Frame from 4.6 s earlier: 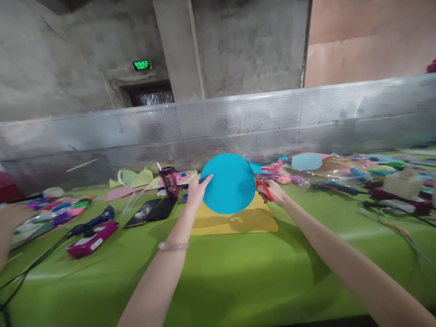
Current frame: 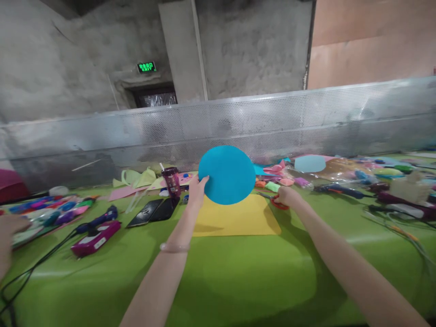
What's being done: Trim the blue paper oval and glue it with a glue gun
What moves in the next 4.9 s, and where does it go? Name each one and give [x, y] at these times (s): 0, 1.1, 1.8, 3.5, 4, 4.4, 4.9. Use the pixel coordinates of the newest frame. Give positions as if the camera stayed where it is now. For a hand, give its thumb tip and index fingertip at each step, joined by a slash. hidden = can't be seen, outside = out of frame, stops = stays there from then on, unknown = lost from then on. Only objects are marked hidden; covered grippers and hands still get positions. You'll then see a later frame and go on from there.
blue paper oval: [227, 175] [239, 187] [235, 188] [237, 199] [239, 185] [241, 175] [227, 192]
left hand: [209, 175]/[210, 172] [217, 180]/[217, 178] [215, 180]/[215, 179] unknown
right hand: [271, 187]/[272, 189] [259, 178]/[260, 172] [257, 181]/[258, 179] [254, 188]/[253, 188] unknown

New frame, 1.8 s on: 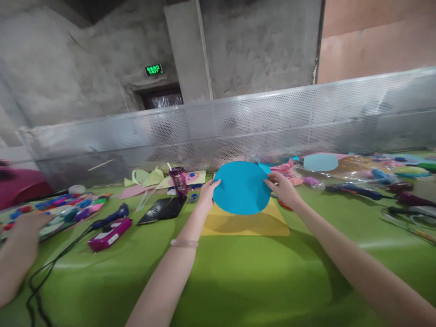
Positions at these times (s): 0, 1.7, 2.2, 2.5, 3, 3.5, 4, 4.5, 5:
blue paper oval: [242, 188] [243, 199] [246, 185] [248, 174] [234, 192] [232, 182] [236, 185] stops
red-handled scissors: [284, 205] [284, 205] [284, 205] [284, 205] [286, 202] [278, 182] [272, 186] stops
right hand: [264, 181]/[265, 178] [262, 188]/[260, 188] unknown

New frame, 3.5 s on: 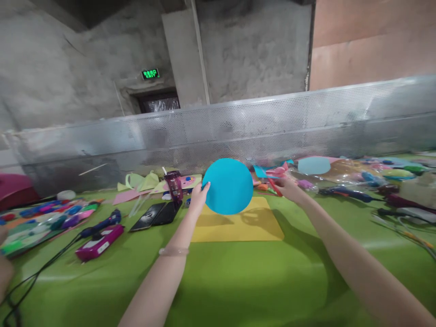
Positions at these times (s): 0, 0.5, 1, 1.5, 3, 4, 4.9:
right hand: [269, 186]/[274, 190] [262, 190]/[261, 190] [263, 194]/[262, 192] [263, 194]/[262, 192] [262, 192]/[262, 192] [261, 185]/[261, 187] [259, 184]/[263, 191]

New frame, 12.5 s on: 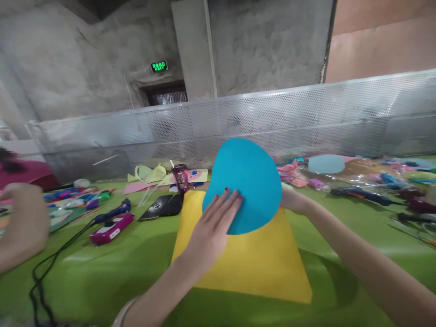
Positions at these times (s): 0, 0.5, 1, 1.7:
blue paper oval: [243, 186] [246, 232] [244, 236] [243, 219]
left hand: [226, 220]/[240, 201] [250, 261]/[250, 234] [232, 246]/[231, 213] [238, 227]/[235, 202]

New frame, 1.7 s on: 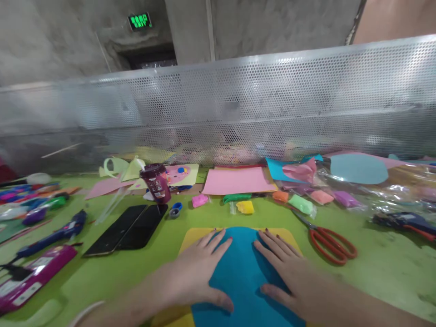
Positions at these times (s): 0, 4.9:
blue paper oval: [242, 282] [213, 261]
red-handled scissors: [325, 240] [273, 243]
left hand: [232, 314]/[231, 236] [210, 228]/[211, 216]
right hand: [264, 291]/[254, 241] [243, 230]/[257, 240]

